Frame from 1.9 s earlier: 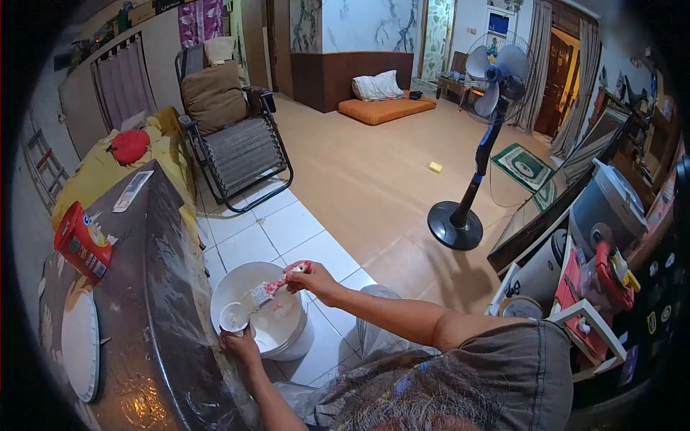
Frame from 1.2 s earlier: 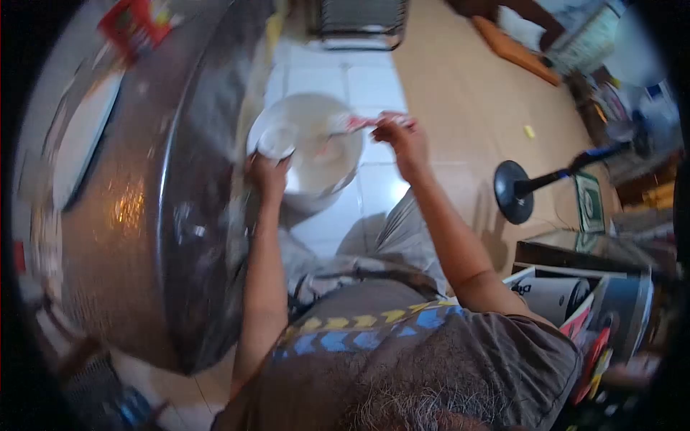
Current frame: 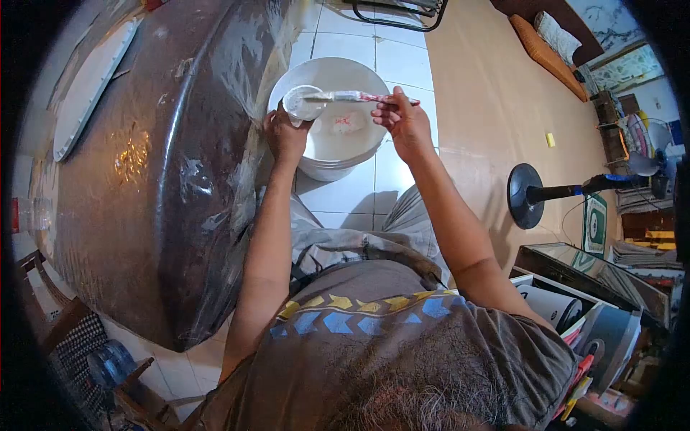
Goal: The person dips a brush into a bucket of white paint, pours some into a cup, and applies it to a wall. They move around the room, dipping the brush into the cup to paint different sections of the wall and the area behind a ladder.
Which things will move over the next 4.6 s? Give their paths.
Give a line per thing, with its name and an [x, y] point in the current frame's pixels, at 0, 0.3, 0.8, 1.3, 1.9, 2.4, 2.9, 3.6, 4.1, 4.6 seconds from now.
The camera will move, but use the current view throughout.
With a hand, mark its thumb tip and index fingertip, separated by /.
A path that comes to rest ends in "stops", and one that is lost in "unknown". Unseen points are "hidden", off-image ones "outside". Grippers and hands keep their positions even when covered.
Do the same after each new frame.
paintbrush with red speckled handle: [360, 97] [386, 104] [332, 135] [338, 128] [340, 76] [368, 65] [374, 72] [356, 58] [332, 134] [345, 103]
right hand: [400, 89]/[386, 101] [420, 95]/[411, 106] [331, 133]/[328, 125] [344, 123]/[343, 119] [370, 51]/[362, 59] [401, 46]/[393, 53] [406, 52]/[400, 57] [383, 36]/[378, 40] [332, 137]/[331, 130] [359, 89]/[358, 90]

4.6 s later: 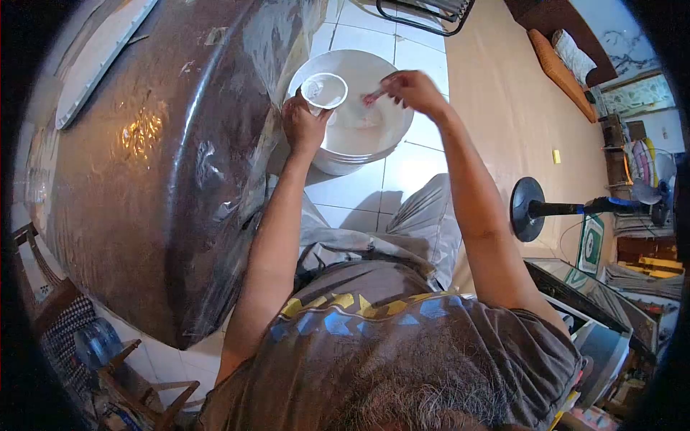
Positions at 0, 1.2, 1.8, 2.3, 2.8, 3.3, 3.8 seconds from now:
paintbrush with red speckled handle: [370, 98] [395, 80] [358, 102] [386, 112] [360, 131] [359, 124] [386, 62]
right hand: [387, 86]/[385, 87] [433, 66]/[424, 74] [386, 118]/[380, 104] [417, 139]/[408, 123] [361, 128]/[360, 124] [375, 114]/[364, 110] [428, 38]/[415, 47]

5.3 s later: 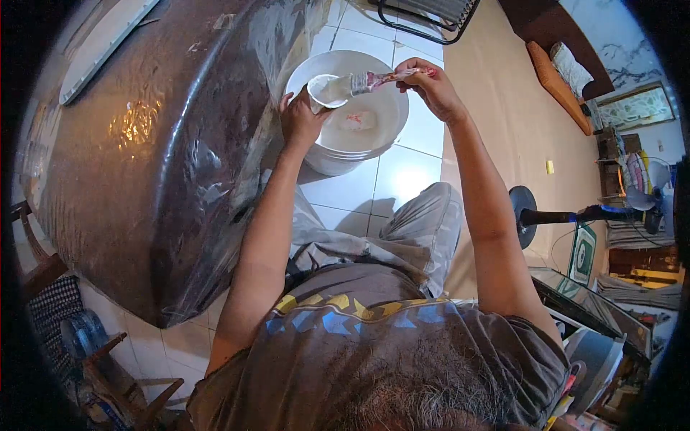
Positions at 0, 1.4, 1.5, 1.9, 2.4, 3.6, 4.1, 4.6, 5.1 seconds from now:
paintbrush with red speckled handle: [373, 80] [471, 53] [490, 47] [580, 5] hidden hidden hidden hidden hidden
small white plastic cup: [329, 92] [353, 98] [382, 99] [513, 109] hidden hidden hidden hidden hidden
left hand: [332, 108]/[312, 84] [362, 115]/[339, 91] [389, 121]/[361, 90] [514, 102]/outside unknown
right hand: [407, 73]/[400, 72] [515, 66]/[503, 65] [531, 64]/[521, 66] [617, 46]/[613, 47] unknown

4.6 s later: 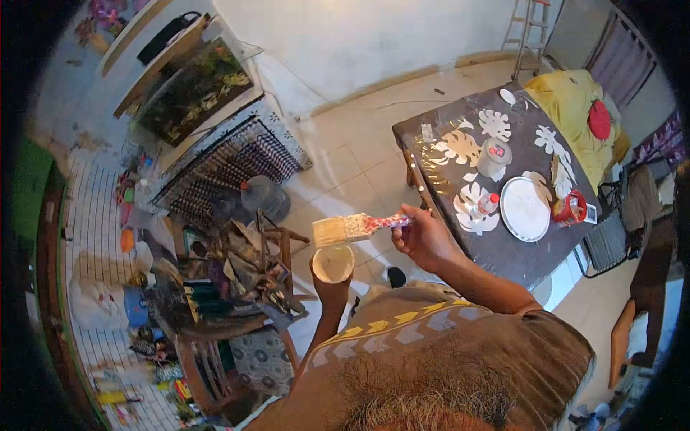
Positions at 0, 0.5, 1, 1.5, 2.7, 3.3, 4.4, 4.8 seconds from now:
paintbrush with red speckled handle: [364, 224] [313, 111] [331, 47] [355, 16] outside outside [506, 5] [500, 14]
small white plastic cup: [332, 264] [290, 169] [293, 108] [319, 59] [371, 12] [406, 0] outside outside
left hand: [353, 269]/[326, 253] [306, 173]/[287, 165] [304, 114]/[291, 104] [316, 58]/[317, 58] [376, 16]/[369, 10] [412, 4]/outside [474, 2]/outside [474, 3]/outside
right hand: [407, 205]/[401, 220] [348, 107]/[336, 116] [354, 51]/[342, 54] [378, 16]/[370, 19] outside outside [506, 7]/[509, 10] [501, 16]/[503, 19]

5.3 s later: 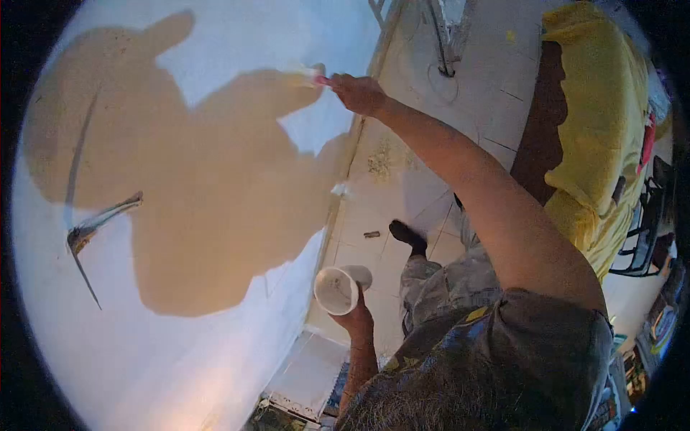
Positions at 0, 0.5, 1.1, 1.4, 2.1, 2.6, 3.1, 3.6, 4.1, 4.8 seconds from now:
paintbrush with red speckled handle: [318, 79] [258, 10] outside [338, 32] outside outside outside outside outside [295, 103]
small white plastic cup: [337, 290] [339, 279] [357, 278] [360, 269] [363, 258] [372, 251] [372, 248] [375, 240] [380, 238] [374, 256]
left hand: [357, 285]/[325, 281] [362, 273]/[331, 267] [378, 271]/[344, 266] [382, 264]/[349, 258] [385, 252]/[354, 248] [393, 247]/[360, 239] [395, 242]/[356, 236] [399, 233]/[358, 227] [405, 234]/[363, 227] [397, 253]/[358, 246]
right hand: [336, 91]/[333, 82] [299, 30]/[299, 20] [326, 4]/outside [353, 43]/[351, 36] [338, 1]/outside outside outside outside [375, 1]/outside [305, 102]/[311, 100]

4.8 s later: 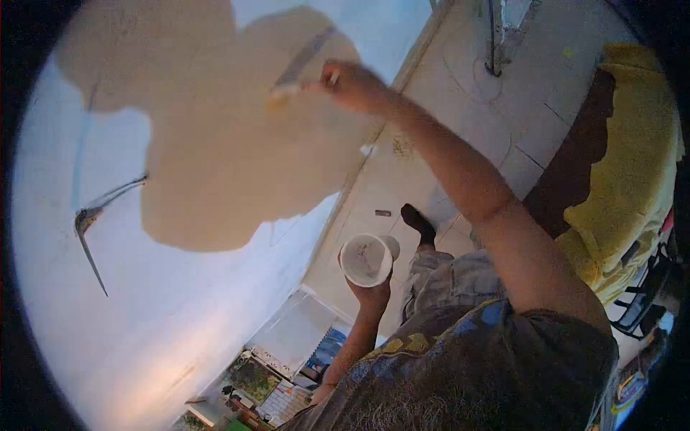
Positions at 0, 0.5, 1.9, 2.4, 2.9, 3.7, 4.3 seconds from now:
paintbrush with red speckled handle: [307, 86] [270, 181] [226, 44] [285, 189] [344, 119] [356, 186] [567, 213]
small white plastic cup: [367, 260] [356, 284] [338, 307] [346, 304] [345, 302] [341, 297] [422, 288]
left hand: [390, 261]/[352, 246] [377, 284]/[344, 270] [360, 307]/[326, 293] [369, 304]/[333, 288] [363, 303]/[335, 289] [363, 298]/[333, 282] [448, 294]/[419, 265]
right hand: [318, 87]/[326, 85] [287, 184]/[294, 176] [240, 38]/[256, 30] [294, 185]/[300, 179] [347, 123]/[351, 122] [358, 192]/[366, 187] [563, 235]/[563, 233]

